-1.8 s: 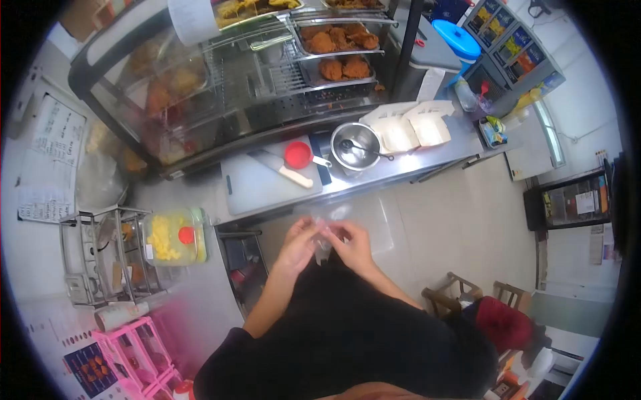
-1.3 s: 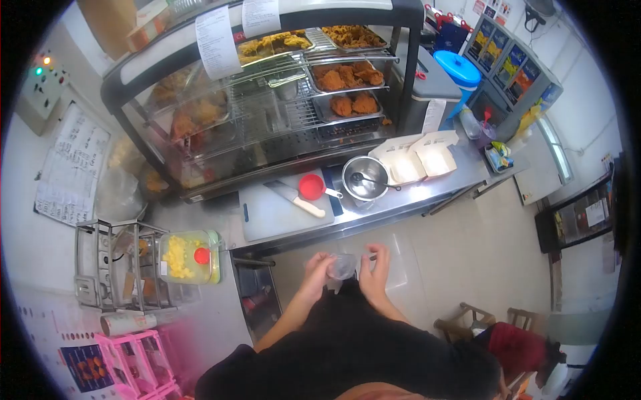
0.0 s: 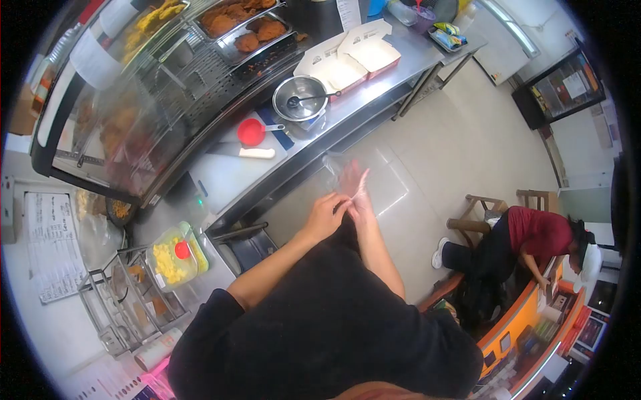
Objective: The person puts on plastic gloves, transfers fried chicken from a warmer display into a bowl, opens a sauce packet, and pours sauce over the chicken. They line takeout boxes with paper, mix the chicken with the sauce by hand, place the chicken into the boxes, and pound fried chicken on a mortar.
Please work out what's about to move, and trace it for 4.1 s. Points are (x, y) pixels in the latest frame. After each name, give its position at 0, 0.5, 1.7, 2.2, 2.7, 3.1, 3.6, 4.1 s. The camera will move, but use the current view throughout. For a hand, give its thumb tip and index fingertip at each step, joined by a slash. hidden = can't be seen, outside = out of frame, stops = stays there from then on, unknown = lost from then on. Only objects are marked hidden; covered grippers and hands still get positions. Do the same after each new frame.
left hand: (349, 204)/(348, 198) (360, 213)/(359, 208) (262, 109)/(261, 105) unknown
right hand: (370, 171)/(349, 162) (366, 168)/(354, 163) outside unknown

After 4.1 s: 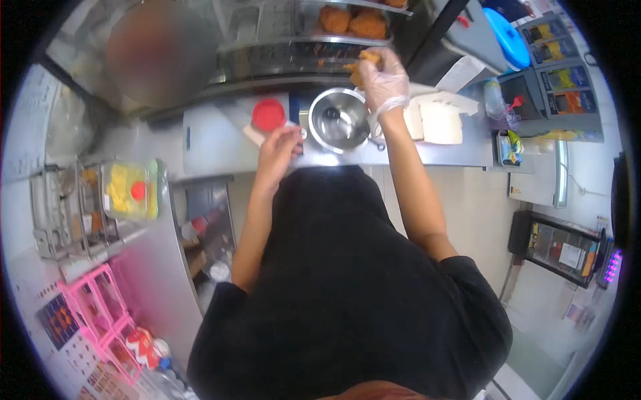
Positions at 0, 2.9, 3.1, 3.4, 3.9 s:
handful of fried chicken pieces: (365, 66) hidden (335, 122) stops

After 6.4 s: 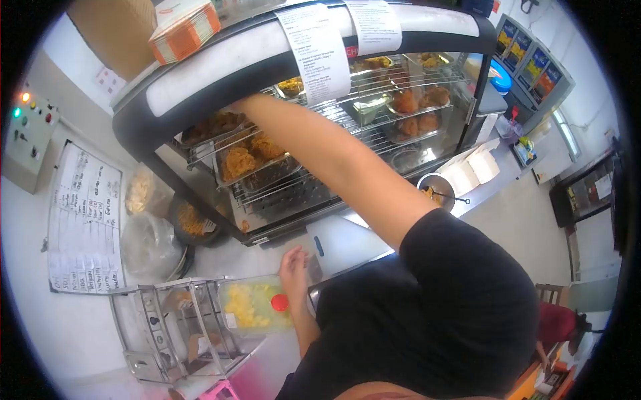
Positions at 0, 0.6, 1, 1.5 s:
handful of fried chicken pieces: hidden (206, 125) (291, 157) hidden
left hand: (301, 254)/(300, 247) (316, 254)/(317, 246) (426, 277)/(426, 256) (453, 235)/(447, 210)
right hand: (186, 101)/(196, 88) (204, 120)/(208, 107) (284, 196)/(279, 194) (413, 242)/(398, 239)

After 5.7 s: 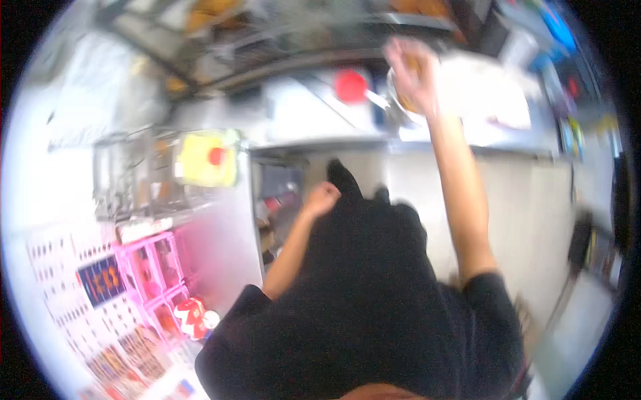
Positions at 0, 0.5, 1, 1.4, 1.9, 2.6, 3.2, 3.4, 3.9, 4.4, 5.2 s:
handful of fried chicken pieces: (412, 66) (143, 7) hidden hidden hidden hidden hidden hidden hidden hidden hidden
sliding glass warmer door: hidden hidden (352, 3) (295, 5) (223, 17) (246, 17) stops
left hand: (337, 193)/(335, 193) (286, 157)/(288, 157) (238, 91)/(244, 86) (168, 43)/(139, 54) (158, 46)/(125, 60) (457, 93)/(453, 95) (375, 268)/(368, 264) (357, 279)/(354, 270) (348, 271)/(342, 265) (345, 261)/(340, 259) (337, 246)/(333, 244)
right hand: (393, 52)/(390, 53) (133, 22)/(151, 4) (233, 8)/outside (189, 35)/(188, 10) (165, 72)/(159, 52) (466, 256)/(464, 251) (419, 231)/(418, 228) (388, 215)/(386, 210) (279, 153)/(275, 143) (282, 137)/(280, 125) (295, 122)/(298, 114)

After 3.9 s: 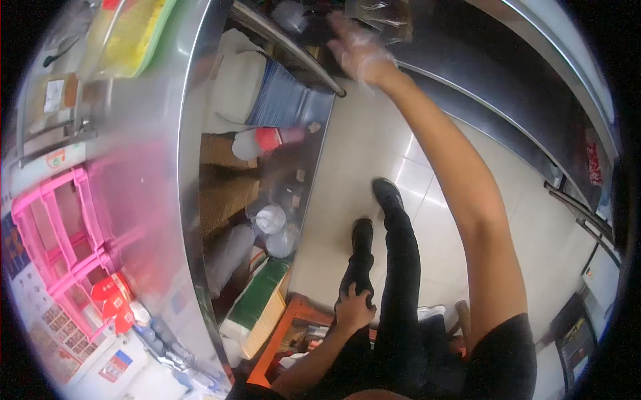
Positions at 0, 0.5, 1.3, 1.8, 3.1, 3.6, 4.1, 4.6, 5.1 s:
hot wing sauce packet: hidden hidden hidden hidden hidden (385, 44) (413, 205) hidden hidden
left hand: (373, 307)/(366, 291) (375, 290)/(367, 280) (370, 261)/(364, 252) (372, 260)/(364, 252) unknown
right hand: (334, 41)/(331, 18) (349, 19)/outside (380, 8)/outside (366, 9)/outside unknown

